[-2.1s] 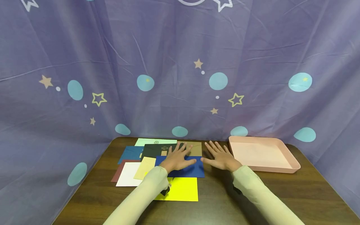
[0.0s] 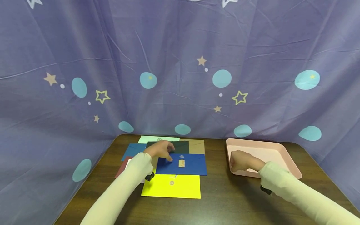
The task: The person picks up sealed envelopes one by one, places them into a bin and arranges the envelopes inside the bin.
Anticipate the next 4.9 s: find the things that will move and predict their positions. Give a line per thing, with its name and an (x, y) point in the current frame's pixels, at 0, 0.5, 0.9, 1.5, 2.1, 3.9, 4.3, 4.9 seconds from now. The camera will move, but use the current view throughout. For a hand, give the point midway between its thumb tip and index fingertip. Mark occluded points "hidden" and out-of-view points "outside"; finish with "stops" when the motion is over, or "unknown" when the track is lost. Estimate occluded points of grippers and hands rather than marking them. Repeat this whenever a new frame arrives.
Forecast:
pink plastic tray: (262, 159) (254, 162) (249, 165) (243, 167) (243, 168) (244, 169) (241, 169) (240, 168)
right hand: (233, 167) (226, 172) (220, 176) (214, 180) (214, 176) (273, 165) (270, 166) (270, 166)

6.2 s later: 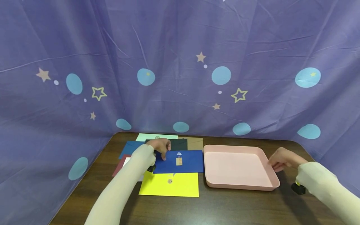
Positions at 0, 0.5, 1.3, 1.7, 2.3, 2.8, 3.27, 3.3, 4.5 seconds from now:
dark blue envelope: (179, 161) (179, 160) (178, 159) (174, 156) (171, 150) (174, 144) (180, 143) (180, 143) (202, 142)
left hand: (163, 155) (163, 154) (160, 149) (156, 145) (152, 138) (155, 131) (160, 131) (160, 131) (181, 130)

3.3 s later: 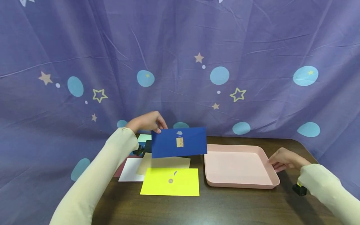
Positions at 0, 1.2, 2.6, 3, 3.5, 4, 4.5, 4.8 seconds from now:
dark blue envelope: (180, 142) (202, 141) (230, 152) (235, 154) (237, 157) (237, 159) stops
left hand: (160, 131) (180, 130) (208, 140) (213, 142) (216, 144) (218, 146) stops

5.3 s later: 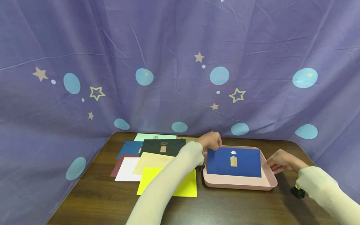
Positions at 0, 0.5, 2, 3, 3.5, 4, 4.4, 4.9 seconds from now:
dark blue envelope: (233, 162) (233, 163) (234, 166) (234, 167) stops
left hand: (213, 149) (211, 148) (215, 152) (215, 154) (215, 153) (215, 153) (214, 154) (212, 157)

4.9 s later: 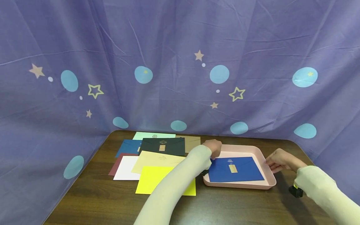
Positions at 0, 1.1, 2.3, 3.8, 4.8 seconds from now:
left hand: (211, 156) (195, 146) (169, 169) (165, 174) (166, 173)

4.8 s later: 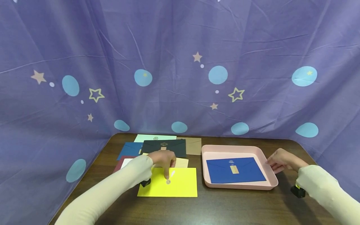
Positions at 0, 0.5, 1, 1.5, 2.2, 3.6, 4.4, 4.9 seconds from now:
bright yellow envelope: (168, 182) (168, 180) (168, 179) (168, 178) (169, 178) (175, 162) (183, 153) (190, 149)
left hand: (166, 174) (166, 169) (166, 166) (165, 164) (165, 164) (169, 148) (175, 141) (181, 137)

